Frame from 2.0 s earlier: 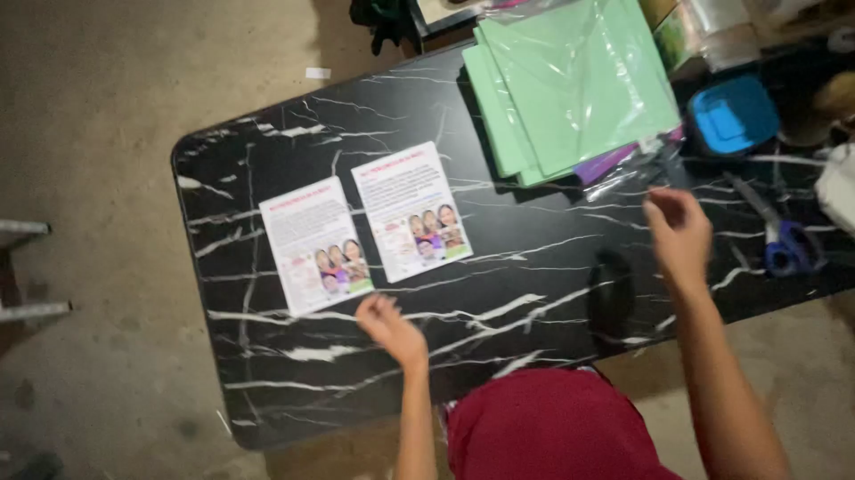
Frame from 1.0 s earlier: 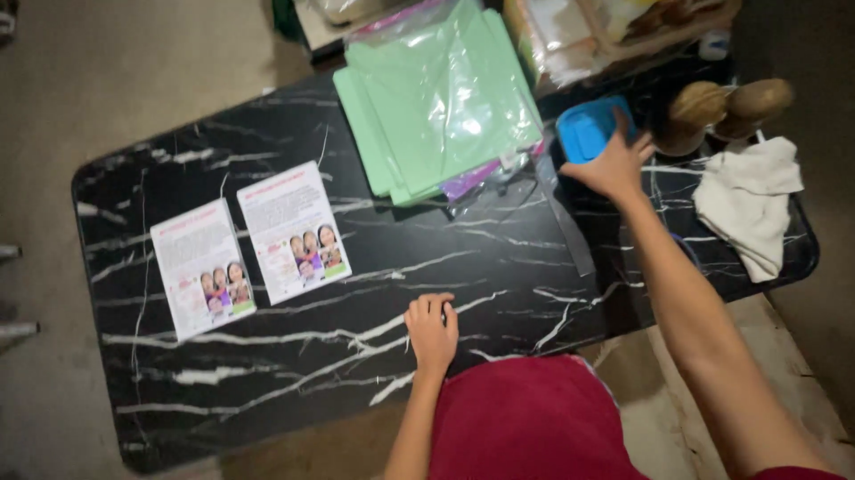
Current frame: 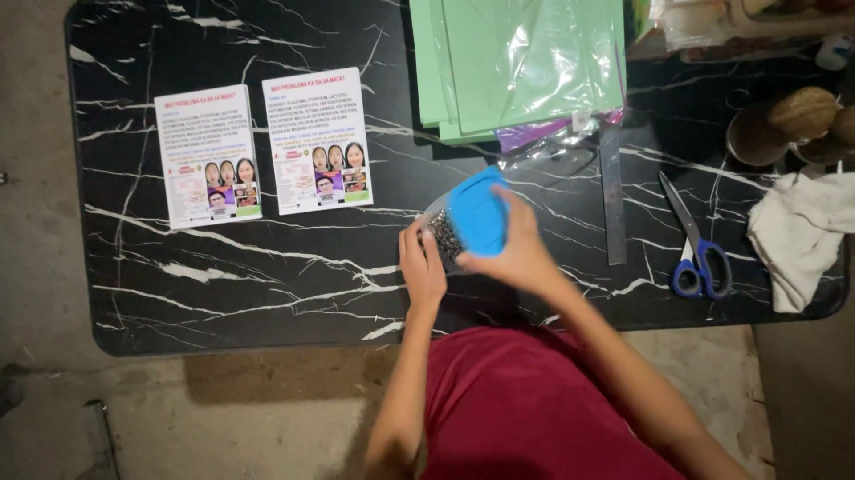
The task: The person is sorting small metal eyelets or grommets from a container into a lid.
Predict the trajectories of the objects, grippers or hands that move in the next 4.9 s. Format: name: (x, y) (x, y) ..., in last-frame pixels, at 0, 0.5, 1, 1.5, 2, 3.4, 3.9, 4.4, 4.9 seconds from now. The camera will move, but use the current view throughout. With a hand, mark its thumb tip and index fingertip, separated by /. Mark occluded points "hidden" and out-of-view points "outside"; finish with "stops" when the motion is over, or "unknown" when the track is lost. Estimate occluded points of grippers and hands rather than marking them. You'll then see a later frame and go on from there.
blue plastic lid: (480, 213) (543, 216) (497, 238) (478, 225) stops
clear container of metal eyelets: (452, 235) (464, 227) (508, 231) (486, 233) (478, 234) stops
small clear plastic bag: hidden hidden hidden hidden hidden (667, 9) (655, 72) (541, 215) (542, 187)
left hand: (423, 233)/(424, 219) (427, 215)/(426, 210) (466, 212)/(464, 207) (446, 211)/(444, 203) (436, 216)/(434, 206) stops
right hand: (466, 261)/(502, 185) (569, 236)/(560, 238) (513, 257)/(508, 245) (523, 246)/(514, 226) (629, 59)/outside (672, 36)/(677, 35) (684, 97)/(683, 96) (573, 223)/(584, 214) (591, 178)/(617, 156)

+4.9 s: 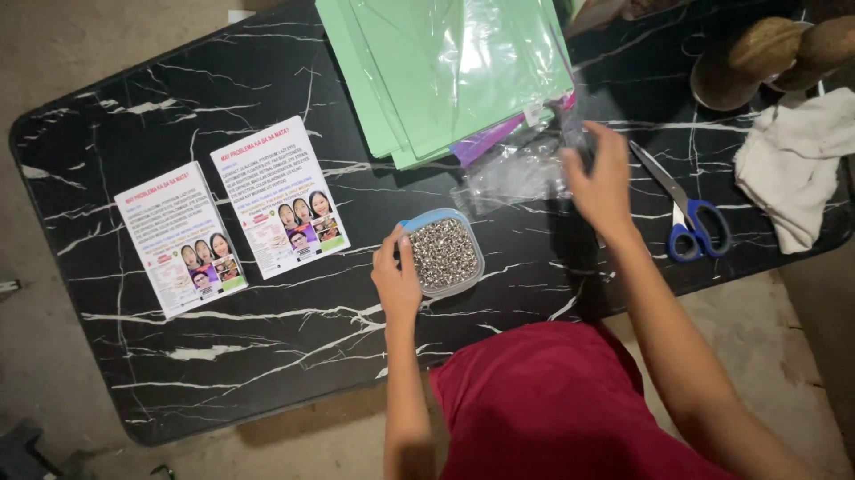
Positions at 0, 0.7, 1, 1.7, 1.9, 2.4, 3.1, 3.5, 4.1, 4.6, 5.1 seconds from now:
metal ruler: (581, 160) (594, 163) (602, 149) (597, 147) (591, 162) (586, 160) (607, 186) stops
small clear plastic bag: hidden hidden hidden hidden hidden hidden hidden outside (632, 118) (568, 256) (552, 184)
left hand: (405, 239)/(403, 226) (568, 227)/(554, 178) (570, 218)/(556, 182) (571, 211)/(571, 172) (570, 209)/(569, 172) (580, 209)/(580, 167) (580, 271)/(579, 240) (542, 273)/(541, 248) (498, 271)/(499, 250) (574, 279)/(559, 243) (498, 280)/(474, 256)
right hand: (563, 160)/(586, 131) (602, 210)/(622, 187) (612, 212)/(632, 180) (610, 214)/(627, 184) (596, 218)/(614, 190) (592, 212)/(611, 188) (623, 35)/(622, 25) (610, 13)/(611, 9) (686, 103)/(667, 94) (584, 250)/(578, 236) (576, 202)/(577, 197)

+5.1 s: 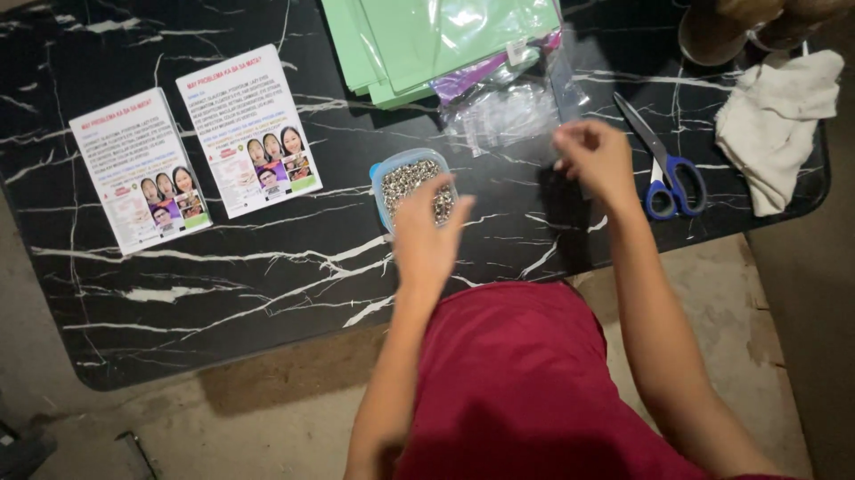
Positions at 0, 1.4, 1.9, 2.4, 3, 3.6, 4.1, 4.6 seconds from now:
clear container of metal eyelets: (415, 193) (415, 193) (415, 193) (415, 193) (415, 193) (415, 193) (415, 193) (391, 193)
metal ruler: (568, 107) (568, 107) (571, 105) (581, 100) (583, 98) (560, 121) stops
small clear plastic bag: (532, 123) (522, 109) (534, 101) (535, 112) (530, 115) (530, 101) stops
left hand: (472, 206)/(449, 181) (397, 200)/(384, 185) (453, 199)/(441, 181) (530, 154)/(553, 121) (534, 143)/(557, 110) (413, 191)/(402, 165) (430, 206)/(411, 167) (413, 198)/(394, 170)
right hand: (555, 139)/(557, 135) (507, 107)/(524, 93) (569, 159)/(606, 127) (586, 164)/(606, 142) (592, 162)/(611, 141) (625, 172)/(647, 146) (536, 203)/(547, 180) (448, 215)/(452, 191)

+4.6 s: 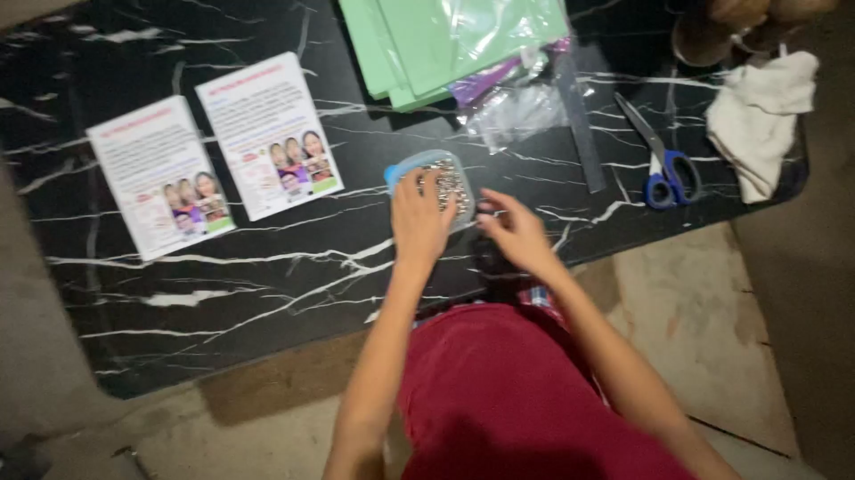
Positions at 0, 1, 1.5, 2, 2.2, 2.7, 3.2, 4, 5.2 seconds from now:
blue plastic lid: (425, 188) (425, 188) (497, 186) (526, 179) stops
clear container of metal eyelets: (433, 193) (386, 228) (409, 211) (449, 191) (448, 193) (446, 204) stops
left hand: (454, 198)/(436, 171) (354, 238)/(358, 236) (375, 212)/(373, 206) (419, 189)/(411, 178) (420, 190)/(412, 178) (422, 201)/(414, 190) (454, 218)/(441, 208) (457, 212)/(456, 210) (443, 211)/(439, 207)
right hand: (487, 215)/(489, 191) (441, 220)/(429, 209) (525, 218)/(519, 202) (548, 201)/(545, 182) (483, 203)/(475, 181) (463, 208)/(456, 195) (517, 192)/(518, 179) (469, 216)/(467, 202) (474, 210)/(477, 202)

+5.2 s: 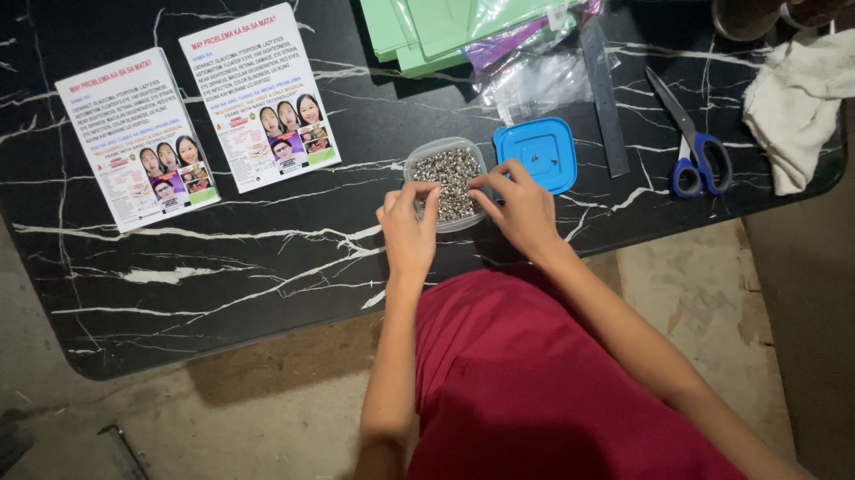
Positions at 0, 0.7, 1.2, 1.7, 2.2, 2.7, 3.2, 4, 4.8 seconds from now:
left hand: (438, 193)/(435, 189) (451, 196)/(444, 190) (455, 196)/(449, 185) (466, 203)/(462, 175) (461, 204)/(455, 195) (465, 198)/(461, 188) (423, 171)/(429, 146) (367, 178)/(385, 163) (364, 181)/(383, 162)
right hand: (473, 193)/(476, 185) (481, 187)/(483, 179) (529, 175)/(536, 164) (512, 188)/(512, 181) (480, 203)/(479, 190) (507, 189)/(512, 177) (463, 205)/(462, 191) (436, 219)/(422, 184) (415, 195)/(426, 182)

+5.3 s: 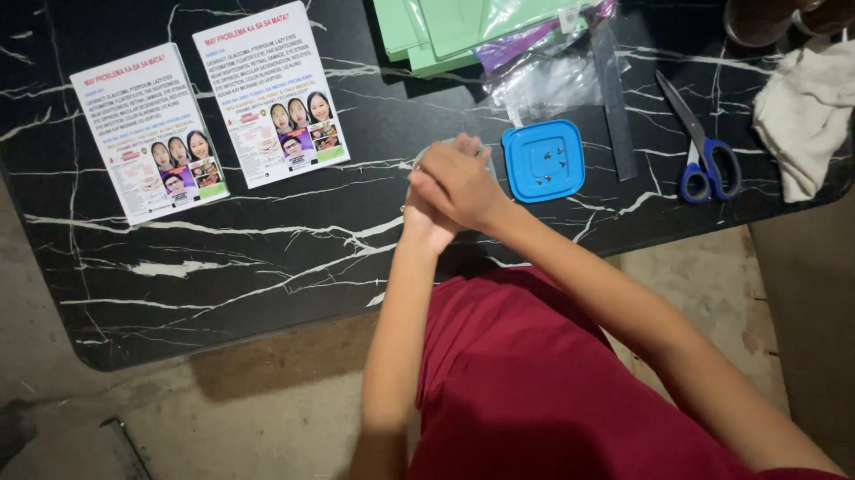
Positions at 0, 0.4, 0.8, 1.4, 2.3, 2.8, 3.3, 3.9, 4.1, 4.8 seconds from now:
handful of metal eyelets: hidden hidden (396, 223) (353, 250) (355, 233) (343, 234) (378, 228) (457, 183) (468, 182) (469, 184)
left hand: (427, 156)/(458, 138) (407, 164)/(430, 144) (391, 180)/(412, 170) (332, 220)/(340, 238) (337, 214)/(345, 202) (325, 212)/(330, 206) (357, 204)/(365, 199) (443, 152)/(456, 151) (459, 153)/(475, 148) (462, 153)/(489, 139)
right hand: (417, 180)/(426, 173) (400, 215)/(399, 201) (403, 216)/(383, 206) (368, 179)/(362, 171) (350, 188)/(346, 184) (396, 222)/(391, 213) (386, 230)/(380, 223) (553, 161)/(554, 156) (547, 165)/(551, 152) (496, 186)/(502, 174)

